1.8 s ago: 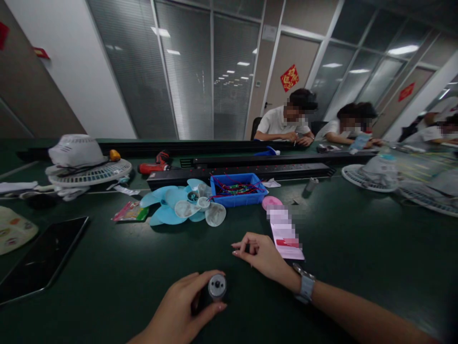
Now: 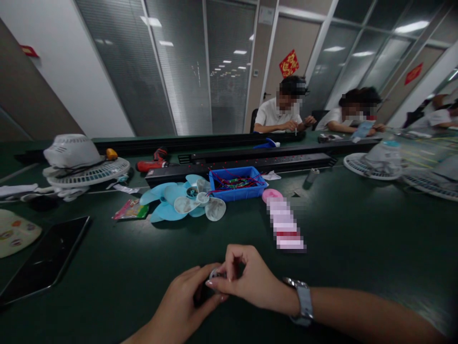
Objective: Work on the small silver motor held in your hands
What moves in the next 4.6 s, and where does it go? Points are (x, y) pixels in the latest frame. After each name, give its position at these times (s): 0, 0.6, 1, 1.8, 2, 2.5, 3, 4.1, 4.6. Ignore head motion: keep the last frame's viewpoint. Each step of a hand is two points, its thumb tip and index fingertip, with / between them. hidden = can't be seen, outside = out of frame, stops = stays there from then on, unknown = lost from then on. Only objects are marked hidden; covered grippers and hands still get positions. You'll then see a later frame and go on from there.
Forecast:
right hand: (208, 291)/(229, 280) (219, 285)/(225, 284) (211, 286)/(224, 278) (212, 289)/(227, 276) (213, 274)/(231, 264) (233, 244)/(239, 247) (233, 241)/(241, 246) (209, 289)/(229, 284) (218, 292)/(224, 288)

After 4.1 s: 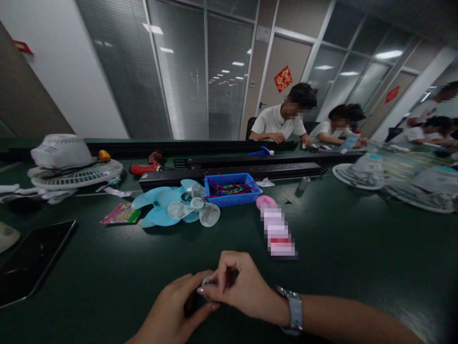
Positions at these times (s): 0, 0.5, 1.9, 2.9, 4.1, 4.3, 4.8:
right hand: (200, 297)/(221, 292) (210, 300)/(216, 295) (210, 302)/(212, 289) (208, 294)/(219, 292) (221, 252)/(232, 254) (207, 292)/(217, 299) (206, 301)/(223, 307)

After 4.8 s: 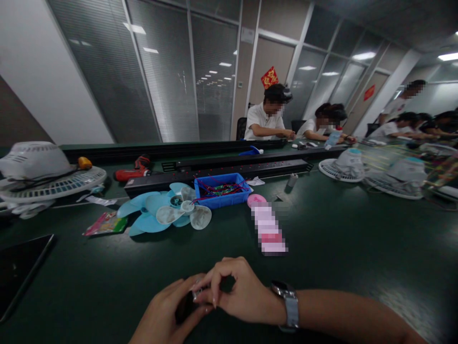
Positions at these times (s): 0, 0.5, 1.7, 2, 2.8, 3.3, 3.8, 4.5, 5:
right hand: (197, 305)/(215, 309) (197, 300)/(218, 307) (204, 302)/(206, 297) (193, 298)/(210, 290) (198, 298)/(210, 294) (221, 236)/(230, 238) (229, 237)/(230, 240) (201, 291)/(210, 302) (201, 298)/(207, 300)

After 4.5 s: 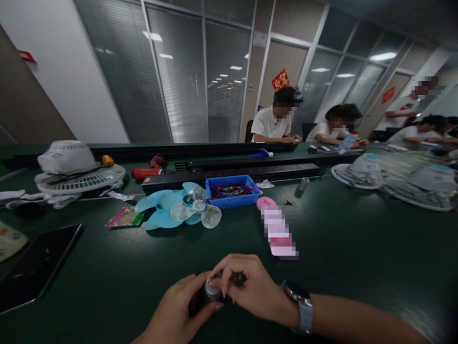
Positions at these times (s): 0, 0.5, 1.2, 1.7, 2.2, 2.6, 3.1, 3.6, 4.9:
right hand: (214, 287)/(222, 299) (213, 294)/(219, 296) (201, 299)/(224, 290) (211, 292)/(230, 297) (210, 294)/(232, 301) (203, 296)/(227, 290) (202, 291)/(225, 292) (212, 293)/(232, 297) (212, 293)/(231, 293)

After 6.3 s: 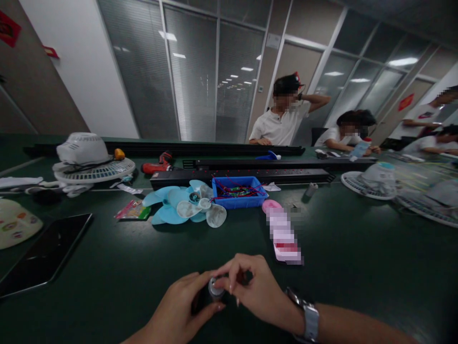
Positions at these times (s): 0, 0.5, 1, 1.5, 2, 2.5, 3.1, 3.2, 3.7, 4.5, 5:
right hand: (217, 282)/(231, 290) (217, 292)/(226, 304) (212, 296)/(222, 295) (204, 299)/(227, 290) (212, 294)/(227, 289) (216, 301)/(224, 289) (206, 292)/(226, 285) (207, 290)/(226, 285) (217, 296)/(229, 298) (209, 287)/(228, 289) (215, 294)/(232, 295)

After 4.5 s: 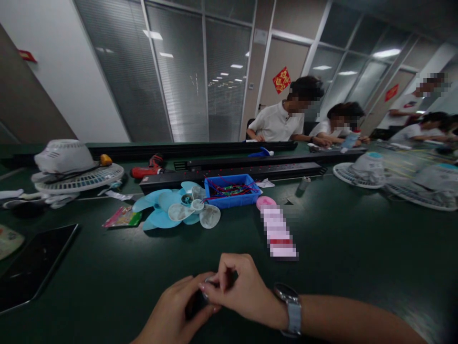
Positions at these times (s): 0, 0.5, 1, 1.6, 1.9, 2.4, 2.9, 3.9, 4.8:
right hand: (203, 290)/(222, 290) (208, 296)/(226, 296) (215, 266)/(235, 265) (231, 247)/(236, 250) (232, 246)/(236, 248) (204, 291)/(220, 303) (210, 293)/(224, 304) (207, 299)/(219, 294) (207, 298)/(224, 294)

